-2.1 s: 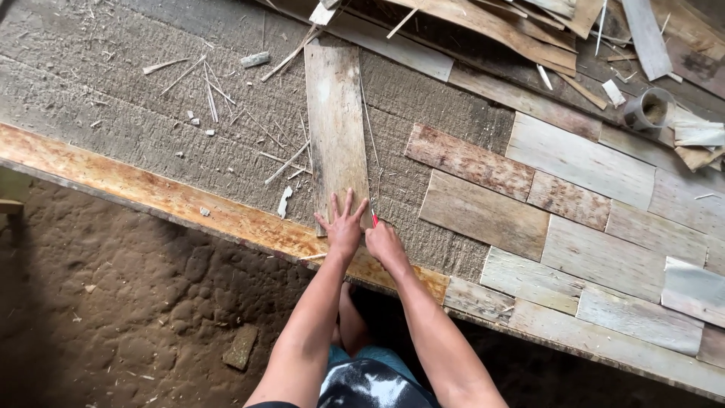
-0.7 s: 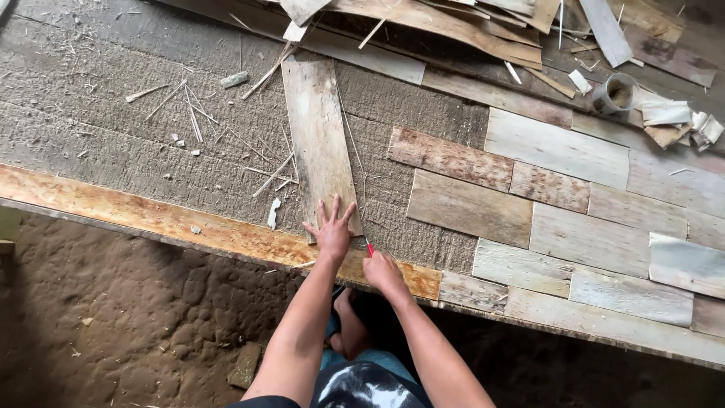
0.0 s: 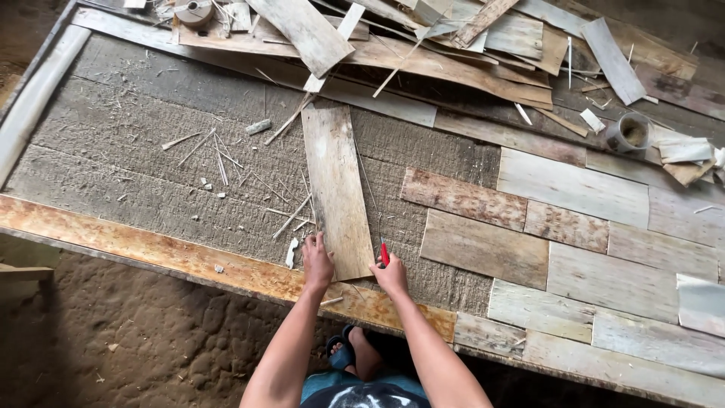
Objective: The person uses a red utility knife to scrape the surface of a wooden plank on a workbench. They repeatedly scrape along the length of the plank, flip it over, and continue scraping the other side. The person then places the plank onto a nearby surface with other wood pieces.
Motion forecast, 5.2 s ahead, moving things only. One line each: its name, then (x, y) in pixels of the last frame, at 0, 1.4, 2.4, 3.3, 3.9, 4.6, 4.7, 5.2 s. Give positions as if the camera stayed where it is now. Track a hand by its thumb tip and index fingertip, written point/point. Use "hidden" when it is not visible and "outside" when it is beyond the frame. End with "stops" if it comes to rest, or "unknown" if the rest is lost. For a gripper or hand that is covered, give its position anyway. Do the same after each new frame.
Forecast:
red utility knife: (384, 254) (395, 160) (393, 156) (426, 160) (390, 152) stops
tan wooden plank: (339, 193) (336, 165) (353, 145) (306, 163) (337, 123) (348, 135) stops
left hand: (333, 254)/(324, 234) (318, 179)/(318, 158) (322, 160)/(326, 150) (300, 147)/(298, 151) (316, 126)/(310, 133) (329, 144)/(320, 140) (329, 142)/(320, 138) (323, 130)/(315, 114)
right hand: (370, 268)/(377, 262) (372, 165)/(381, 162) (368, 153)/(380, 154) (443, 136)/(412, 143) (368, 145)/(370, 143) (364, 154)/(377, 152) (365, 154)/(377, 152) (369, 151)/(380, 146)

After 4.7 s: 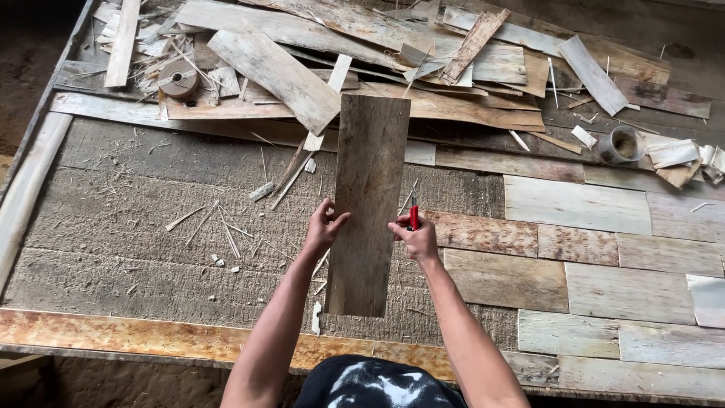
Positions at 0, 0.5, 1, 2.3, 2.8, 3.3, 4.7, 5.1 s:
red utility knife: (415, 218) (417, 219) (423, 218) (401, 228) (398, 237) (393, 221) (378, 226) (382, 236)
tan wooden plank: (367, 206) (367, 210) (376, 203) (359, 232) (361, 246) (357, 243) stops
left hand: (349, 215)/(339, 212) (345, 211)/(334, 194) (342, 197)/(343, 186) (339, 214)/(312, 192) (339, 240)/(329, 213) (374, 250)/(369, 221) (372, 254)/(370, 220) (373, 255)/(370, 220)
right hand: (388, 225)/(398, 219) (392, 222)/(401, 213) (400, 220)/(409, 218) (382, 230)/(387, 228) (384, 247)/(387, 243) (391, 238)/(392, 234) (375, 242)/(384, 236) (381, 255)/(389, 247)

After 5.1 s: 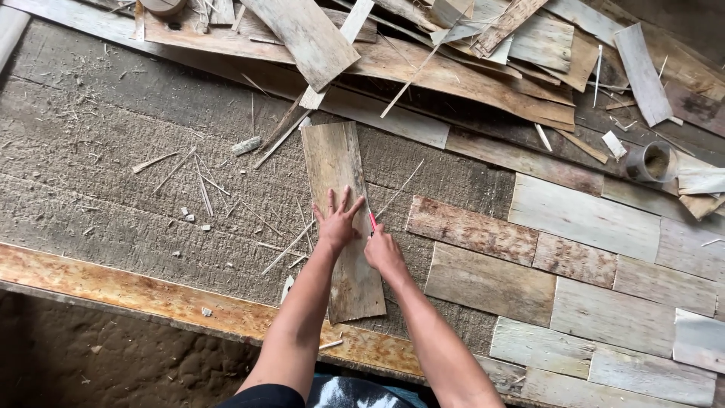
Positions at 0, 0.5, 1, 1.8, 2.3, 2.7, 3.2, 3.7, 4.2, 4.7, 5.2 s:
red utility knife: (373, 221) (376, 236) (377, 243) (394, 256) (371, 225) (375, 245) (379, 270) (384, 281) (382, 279) (385, 288) (389, 315)
left hand: (360, 238)/(363, 200) (359, 242)/(363, 219) (364, 266)/(366, 230) (365, 276)/(365, 238) (364, 274)/(365, 237) (362, 273)/(364, 236) (365, 274)/(365, 237) (365, 274)/(367, 242) (369, 294)/(372, 259) (372, 302)/(375, 270) (370, 301)/(374, 270)
right hand: (368, 243)/(379, 234) (371, 259)/(383, 246) (371, 265)/(385, 252) (385, 269)/(390, 272) (363, 242)/(373, 238) (366, 263)/(377, 260) (370, 290)/(381, 283) (375, 300)/(385, 292) (377, 298)/(387, 291) (381, 305)/(389, 298) (387, 330)/(396, 319)

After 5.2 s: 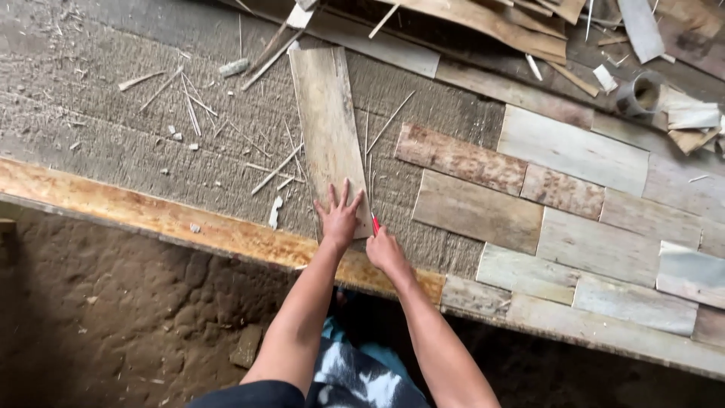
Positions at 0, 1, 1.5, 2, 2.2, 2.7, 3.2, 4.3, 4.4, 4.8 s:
red utility knife: (375, 226) (388, 201) (371, 193) (370, 209) (372, 215) (374, 221) (378, 238) (388, 225) (384, 227) (394, 237)
right hand: (372, 237)/(382, 232) (380, 214)/(386, 216) (369, 204)/(376, 204) (361, 226)/(377, 216) (366, 232)/(379, 223) (369, 235)/(381, 230) (369, 257)/(380, 249) (380, 238)/(384, 237) (375, 240)/(380, 240) (384, 251)/(388, 252)

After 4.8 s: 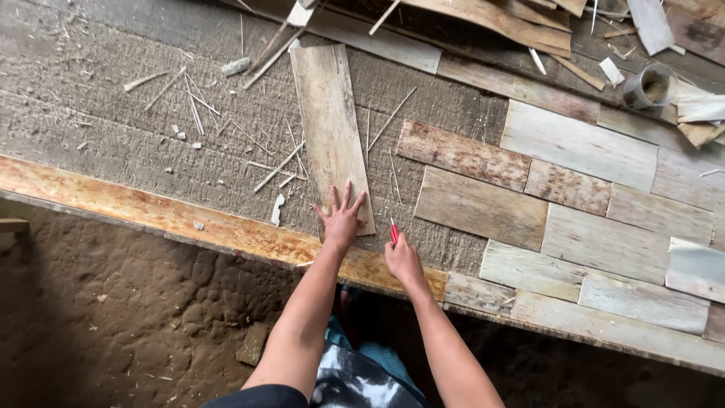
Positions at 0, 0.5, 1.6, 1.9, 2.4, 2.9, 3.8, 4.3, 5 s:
red utility knife: (394, 233) (375, 209) (380, 235) (381, 240) (386, 255) (388, 221) (331, 215) (394, 176) (396, 172)
tan wooden plank: (332, 142) (332, 144) (334, 142) (333, 142) (334, 142) (335, 144) (322, 101) (279, 104) (266, 105)
left hand: (364, 227)/(364, 195) (363, 226)/(365, 196) (363, 226)/(366, 195) (363, 226)/(365, 194) (364, 227)/(364, 195) (326, 197)/(316, 176) (324, 109)/(299, 111) (286, 108)/(296, 117) (267, 109)/(275, 115)
right hand: (385, 248)/(388, 249) (365, 225)/(374, 225) (375, 249)/(385, 244) (378, 254)/(386, 247) (381, 266)/(386, 265) (372, 236)/(381, 236) (317, 233)/(330, 225) (382, 187)/(391, 186) (385, 187)/(388, 191)

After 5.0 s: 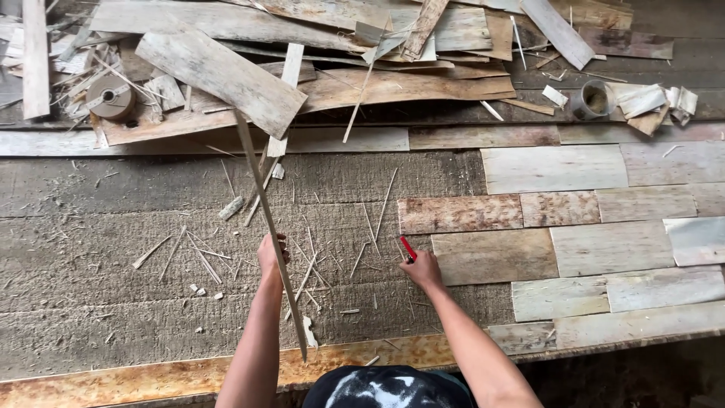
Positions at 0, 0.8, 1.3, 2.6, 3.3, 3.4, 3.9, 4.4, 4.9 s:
red utility knife: (408, 248) (384, 206) (371, 217) (422, 208) (482, 202) (466, 202) (525, 202) (505, 174) (501, 163)
tan wooden plank: (272, 232) (277, 259) (276, 256) (370, 220) (429, 231) (427, 241) (380, 205) (399, 186) (402, 172)
long thin wood sliver: (385, 204) (383, 186) (361, 195) hidden hidden hidden hidden hidden hidden
left hand: (274, 236)/(282, 238) (262, 253)/(267, 254) (263, 252)/(269, 254) (310, 257)/(318, 258) (374, 235)/(359, 225) (395, 232)/(381, 216) (341, 222)/(331, 224) (373, 199)/(362, 207) (382, 184)/(367, 197)
right hand: (403, 266)/(406, 268) (376, 220)/(382, 220) (369, 230)/(371, 227) (394, 209)/(407, 211) (449, 212)/(459, 211) (436, 222)/(446, 214) (508, 201)/(508, 210) (488, 186)/(491, 182) (486, 175)/(489, 171)

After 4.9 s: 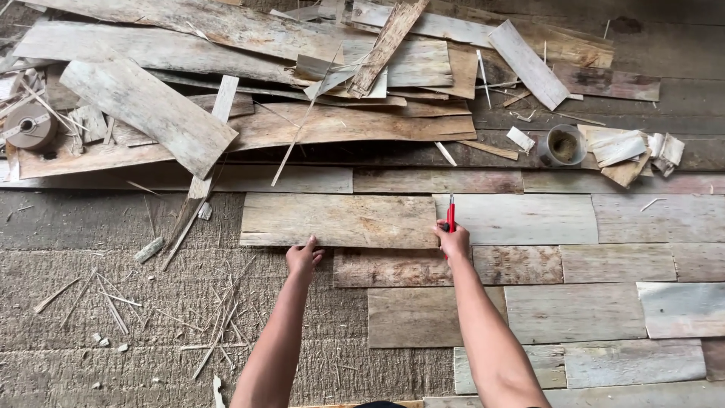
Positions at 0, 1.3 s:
left hand: (314, 235)/(302, 246) (316, 248)/(322, 204)

